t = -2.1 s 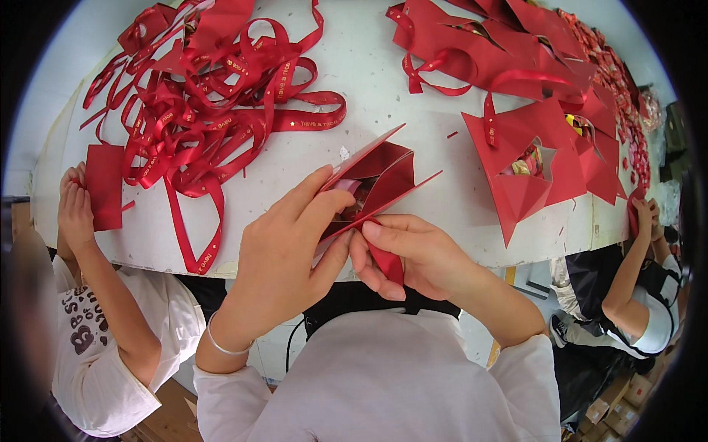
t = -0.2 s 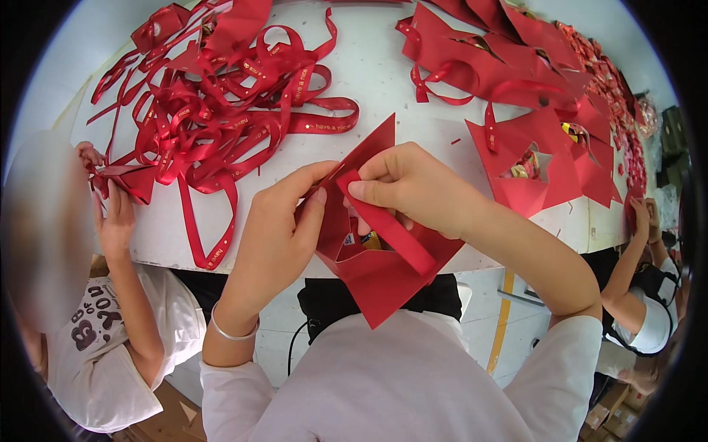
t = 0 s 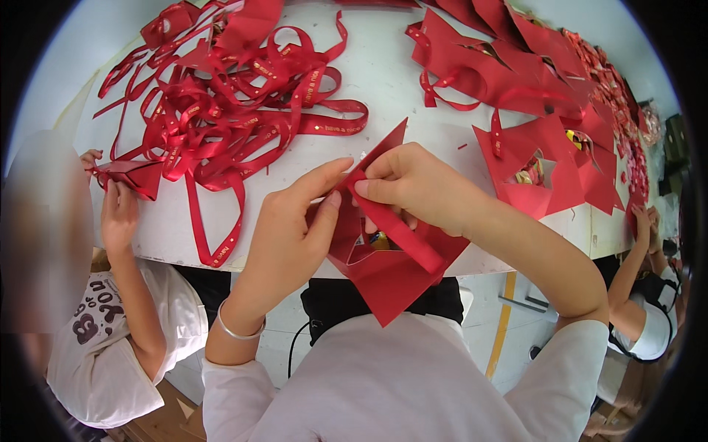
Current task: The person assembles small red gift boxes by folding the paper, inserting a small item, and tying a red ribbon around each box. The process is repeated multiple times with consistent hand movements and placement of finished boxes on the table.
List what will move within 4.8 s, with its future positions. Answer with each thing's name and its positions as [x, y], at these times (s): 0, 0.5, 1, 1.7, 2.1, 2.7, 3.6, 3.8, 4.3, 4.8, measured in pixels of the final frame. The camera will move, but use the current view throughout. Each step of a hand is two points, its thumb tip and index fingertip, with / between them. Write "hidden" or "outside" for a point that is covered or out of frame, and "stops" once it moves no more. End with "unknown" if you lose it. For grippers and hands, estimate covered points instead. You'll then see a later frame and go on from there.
red paper gift box: [389, 238] [383, 235] [389, 239] [384, 243] [392, 242] [397, 237] [408, 221] [409, 220] [376, 206] [370, 197]
red printed satin ribbon: [396, 227] [414, 222] [410, 217] [404, 226] [394, 217] [336, 171] [392, 208] [381, 214] [394, 226] [368, 227]
left hand: [334, 198]/[348, 162] [347, 173]/[356, 164] [363, 194]/[366, 172] [342, 174]/[355, 162] [341, 168]/[335, 169] [277, 141]/[295, 146] [335, 190]/[343, 159] [334, 187]/[346, 161] [376, 201]/[383, 182] [350, 218]/[362, 144]
right hand: [357, 188]/[363, 204] [363, 185]/[370, 207] [371, 176]/[365, 197] [365, 182]/[361, 204] [358, 183]/[361, 188] [398, 158]/[385, 166] [491, 246]/[477, 234] [439, 260]/[436, 236] [369, 192]/[372, 165] [375, 200]/[372, 185]

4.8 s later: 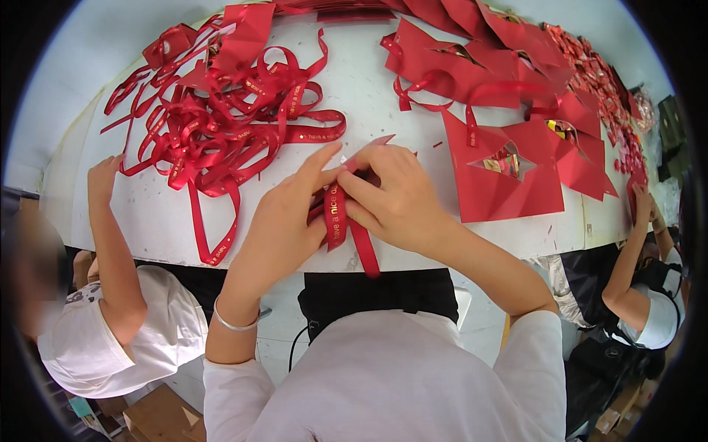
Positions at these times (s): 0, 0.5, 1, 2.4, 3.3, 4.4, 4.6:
red paper gift box: [345, 193] [358, 191] [368, 180] [355, 225] [366, 155] [357, 153] [358, 153]
red printed satin ribbon: [345, 221] [364, 235] [358, 217] [388, 107] [388, 206] [415, 211] [422, 206]
left hand: [330, 215]/[335, 146] [321, 206]/[339, 167] [322, 189]/[343, 147] [375, 182]/[345, 158] [339, 147]/[356, 115] [326, 151]/[343, 123] [329, 149]/[346, 124]
right hand: [351, 196]/[345, 182] [389, 278]/[380, 270] [399, 230]/[388, 205] [423, 48]/[425, 51] [433, 279]/[417, 257] [483, 288]/[468, 268] [499, 261]/[498, 256]

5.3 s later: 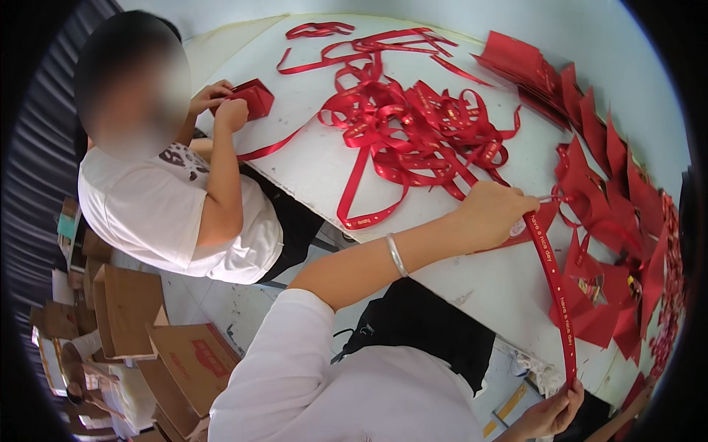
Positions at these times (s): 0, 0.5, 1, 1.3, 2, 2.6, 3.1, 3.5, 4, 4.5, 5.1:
red paper gift box: [518, 227] [520, 234] [517, 228] [521, 231] [517, 230] [515, 227] [516, 233] [514, 249] [512, 256] [507, 270] [526, 266]
red printed satin ribbon: [555, 293] [528, 296] [506, 264] [520, 278] [513, 272] [513, 295] [517, 304] [506, 289] [513, 295] stops
left hand: [513, 218]/[527, 209] [502, 217]/[519, 218] [496, 211]/[518, 209] [504, 213]/[527, 209] [500, 210]/[526, 204] [500, 205]/[524, 199] [498, 211]/[519, 210] [502, 235]/[513, 230] [502, 240]/[520, 234] [506, 267]/[519, 263] [521, 263]/[513, 260]
right hand: [570, 397]/[568, 391] [563, 357]/[562, 356] [501, 307]/[507, 300] [524, 324]/[524, 315] [511, 327]/[511, 321] [503, 368]/[495, 366] [498, 406]/[502, 397] [528, 255]/[522, 244] [528, 246]/[533, 245] [524, 231]/[524, 230] [527, 273]/[531, 270]

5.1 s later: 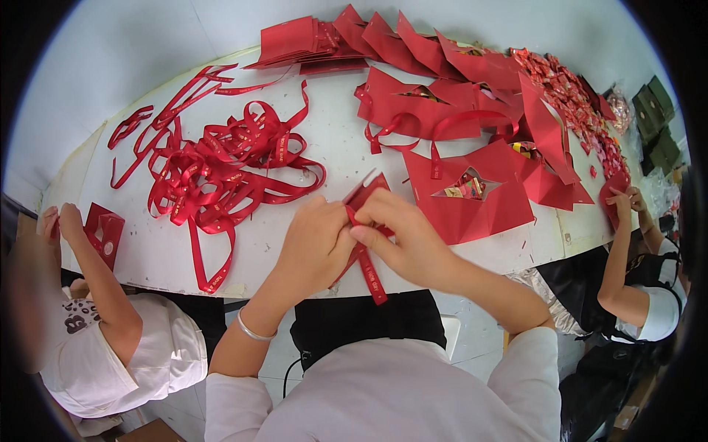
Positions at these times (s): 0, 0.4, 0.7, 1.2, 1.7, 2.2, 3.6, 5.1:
red paper gift box: [356, 227] [351, 228] [349, 238] [345, 241] [349, 252] [355, 239] [292, 235] [303, 212]
red printed satin ribbon: [365, 260] [365, 260] [363, 258] [352, 262] [357, 271] [359, 273] [279, 208] [324, 189]
left hand: [351, 227]/[344, 229] [350, 223]/[337, 223] [344, 230]/[334, 225] [337, 229]/[328, 231] [343, 274]/[340, 259] [333, 244]/[344, 232] [263, 204]/[241, 166] [485, 286]/[489, 262]
right hand: [356, 235]/[361, 228] [363, 230]/[349, 199] [360, 220]/[330, 204] [349, 222]/[343, 212] [353, 253]/[352, 242] [355, 258]/[355, 250] [325, 234]/[316, 229] [316, 219]/[315, 213]

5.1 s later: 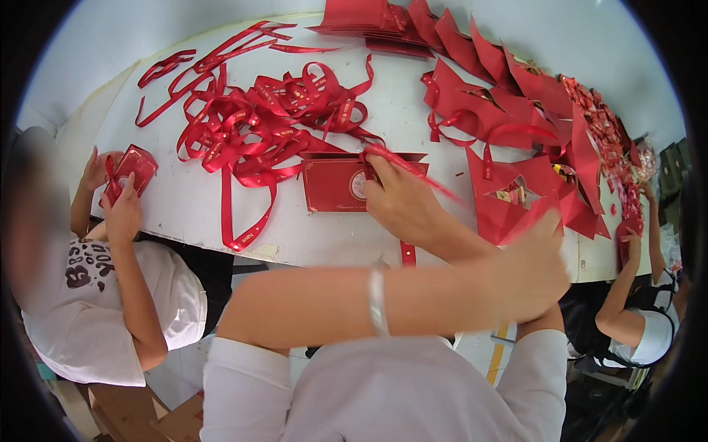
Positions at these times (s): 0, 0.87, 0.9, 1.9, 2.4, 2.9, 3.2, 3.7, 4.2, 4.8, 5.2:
red paper gift box: [360, 183] [366, 193] [368, 194] [371, 197] [371, 196] [371, 196] [367, 192] [368, 196] [373, 193] [377, 194] [378, 201]
red printed satin ribbon: [393, 164] [359, 167] [358, 167] [347, 184] [341, 197] [334, 210] [336, 211] [335, 229] [367, 171] [360, 190] [341, 227]
left hand: [526, 289]/[531, 268] [356, 177]/[346, 153] [355, 171]/[343, 140] [323, 190]/[321, 181] [318, 205]/[319, 198] [333, 195]/[334, 198] [319, 210]/[342, 208] [331, 218]/[341, 214] [357, 174]/[365, 166] [367, 177]/[366, 168] [349, 173]/[348, 171]
right hand: [371, 193]/[373, 187] [390, 172]/[385, 158] [390, 173]/[384, 161] [370, 179]/[372, 175] [419, 190]/[410, 182] [361, 167]/[357, 150] [364, 171]/[369, 166] [365, 168]/[365, 158] [371, 173]/[367, 165] [372, 176]/[370, 165] [390, 165]/[384, 163]

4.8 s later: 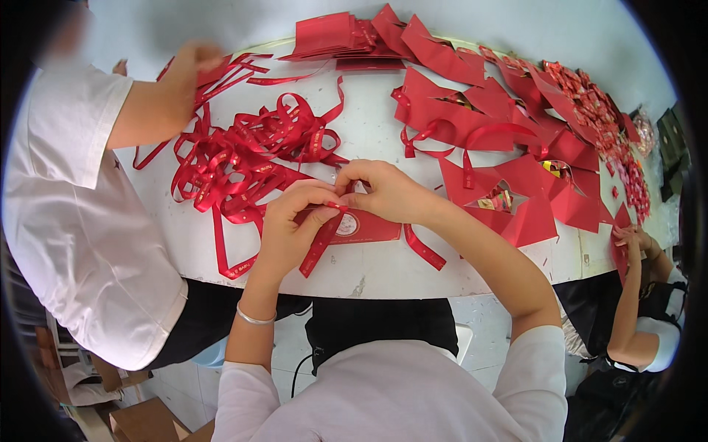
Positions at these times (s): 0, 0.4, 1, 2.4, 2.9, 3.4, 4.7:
red paper gift box: [348, 221] [352, 227] [357, 234] [345, 221] [350, 226] [354, 230] [338, 232]
red printed satin ribbon: [332, 219] [318, 255] [420, 253] [335, 197] [343, 225] [351, 249] [347, 252]
left hand: [335, 206]/[332, 198] [323, 203]/[322, 200] [326, 218]/[325, 218] [334, 213]/[336, 189] [310, 233]/[310, 225] [310, 214]/[313, 207] [326, 208]/[322, 206]
right hand: [344, 202]/[341, 192] [355, 192]/[352, 189] [370, 189]/[366, 185] [327, 206]/[339, 207] [382, 226]/[375, 225] [345, 164]/[339, 165] [343, 220]/[342, 212]

